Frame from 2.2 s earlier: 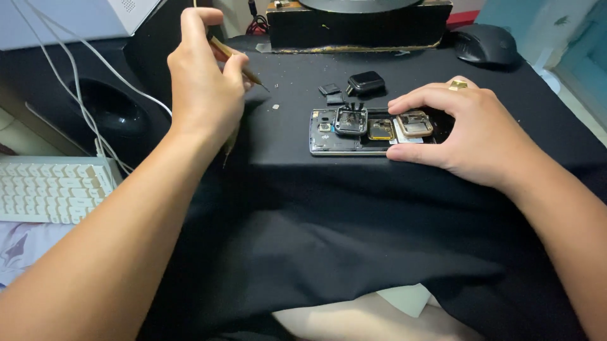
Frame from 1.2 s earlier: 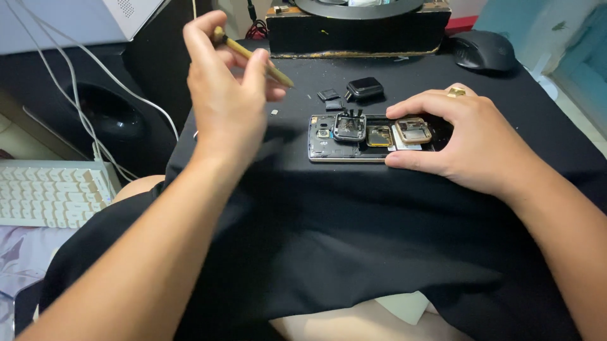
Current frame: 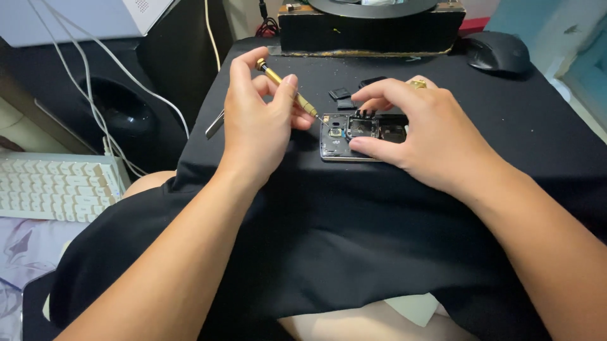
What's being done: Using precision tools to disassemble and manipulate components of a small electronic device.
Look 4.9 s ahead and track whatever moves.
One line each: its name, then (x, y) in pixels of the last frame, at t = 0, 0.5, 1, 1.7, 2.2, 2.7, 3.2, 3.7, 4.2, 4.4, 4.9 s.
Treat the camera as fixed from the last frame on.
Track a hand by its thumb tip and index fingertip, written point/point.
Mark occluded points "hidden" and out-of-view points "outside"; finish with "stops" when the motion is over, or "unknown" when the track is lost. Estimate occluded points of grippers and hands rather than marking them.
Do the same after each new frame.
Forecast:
brass precision screwdriver: (289, 91) (302, 84) (304, 85) (316, 79) (353, 76) (344, 71) (316, 73) (293, 80) (260, 58) (259, 59) (254, 49)
open dark smartwatch housing: (363, 130) (374, 132) (375, 132) (375, 132) (375, 133) (368, 132) (369, 133) (377, 134) (349, 135) stops
left hand: (291, 79)/(271, 53) (310, 73)/(286, 50) (311, 74)/(288, 53) (327, 71)/(310, 30) (349, 79)/(372, 21) (347, 86)/(360, 17) (323, 77)/(308, 10) (301, 80)/(271, 36) (263, 56)/(242, 23) (264, 56)/(244, 21) (259, 45)/(227, 11)
right hand: (355, 148)/(356, 103) (368, 154)/(369, 104) (369, 155)/(370, 106) (369, 154)/(370, 107) (369, 154)/(370, 106) (363, 159)/(365, 101) (406, 165)/(406, 99) (383, 156)/(383, 104) (356, 157)/(357, 114) (369, 152)/(373, 106) (406, 109)/(407, 93)

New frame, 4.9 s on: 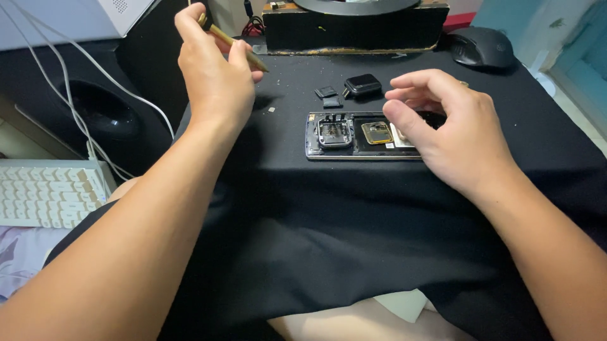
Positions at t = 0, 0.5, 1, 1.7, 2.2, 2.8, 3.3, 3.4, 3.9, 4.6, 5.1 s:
brass precision screwdriver: (236, 47) (314, 63) (329, 70) (331, 74) (331, 74) (319, 63) (332, 64) (338, 63) (347, 63) (355, 63) (355, 63)
left hand: (241, 43)/(207, 9) (321, 58)/(290, 29) (335, 64)/(309, 40) (334, 67)/(309, 40) (334, 67)/(307, 40) (328, 58)/(300, 30) (342, 65)/(323, 30) (351, 65)/(332, 27) (357, 64)/(349, 16) (357, 61)/(368, 7) (360, 63)/(367, 10)
right hand: (388, 105)/(390, 89) (372, 102)/(370, 93) (372, 108)/(372, 101) (376, 106)/(375, 103) (375, 111)/(376, 104) (380, 101)/(386, 106) (380, 100)/(385, 108) (381, 99)/(386, 107) (380, 99)/(386, 109) (410, 76)/(393, 94) (411, 73)/(404, 80)

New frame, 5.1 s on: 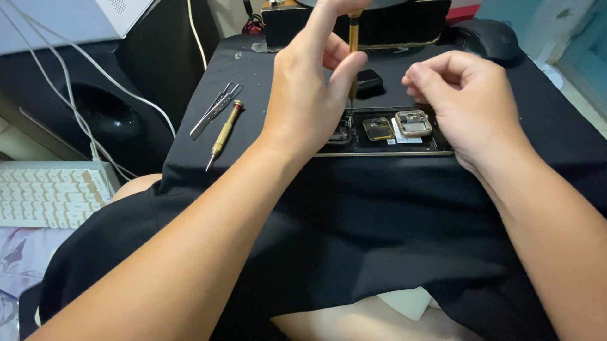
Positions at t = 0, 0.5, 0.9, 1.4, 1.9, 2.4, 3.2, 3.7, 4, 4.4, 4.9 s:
brass precision screwdriver: (354, 59) (353, 59) (348, 57) (348, 43) (355, 44) (336, 41) (268, 64) (268, 66) stops
open dark smartwatch housing: (340, 133) (340, 133) (340, 133) (340, 133) (340, 133) (340, 133) (334, 126) (398, 90) (375, 112) (364, 116) (348, 121)
left hand: (359, 59)/(365, 4) (361, 62)/(365, 3) (349, 71)/(355, 5) (356, 44)/(324, 10) (361, 46)/(332, 9) (343, 34)/(310, 18) (266, 57)/(231, 30) (266, 57)/(231, 32) stops
right hand: (412, 68)/(405, 75) (435, 56)/(446, 56) (395, 87)/(403, 86) (380, 102)/(389, 95) (380, 104)/(388, 98) (372, 113)/(377, 90) (336, 146)/(336, 103) (399, 107)/(406, 66) (379, 129)/(377, 89) (367, 134)/(363, 93) (379, 140)/(375, 91)

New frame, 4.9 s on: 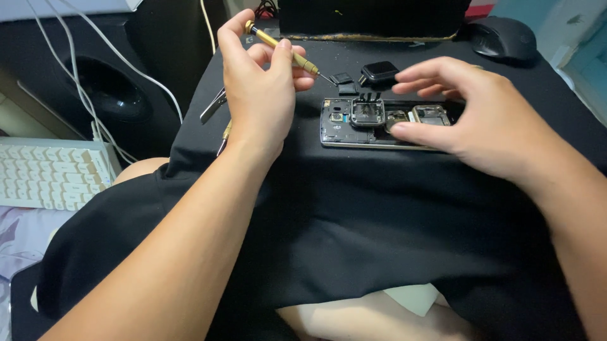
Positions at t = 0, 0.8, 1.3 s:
right hand: (398, 133)/(397, 82) (448, 154)/(453, 76) (453, 166)/(445, 83)

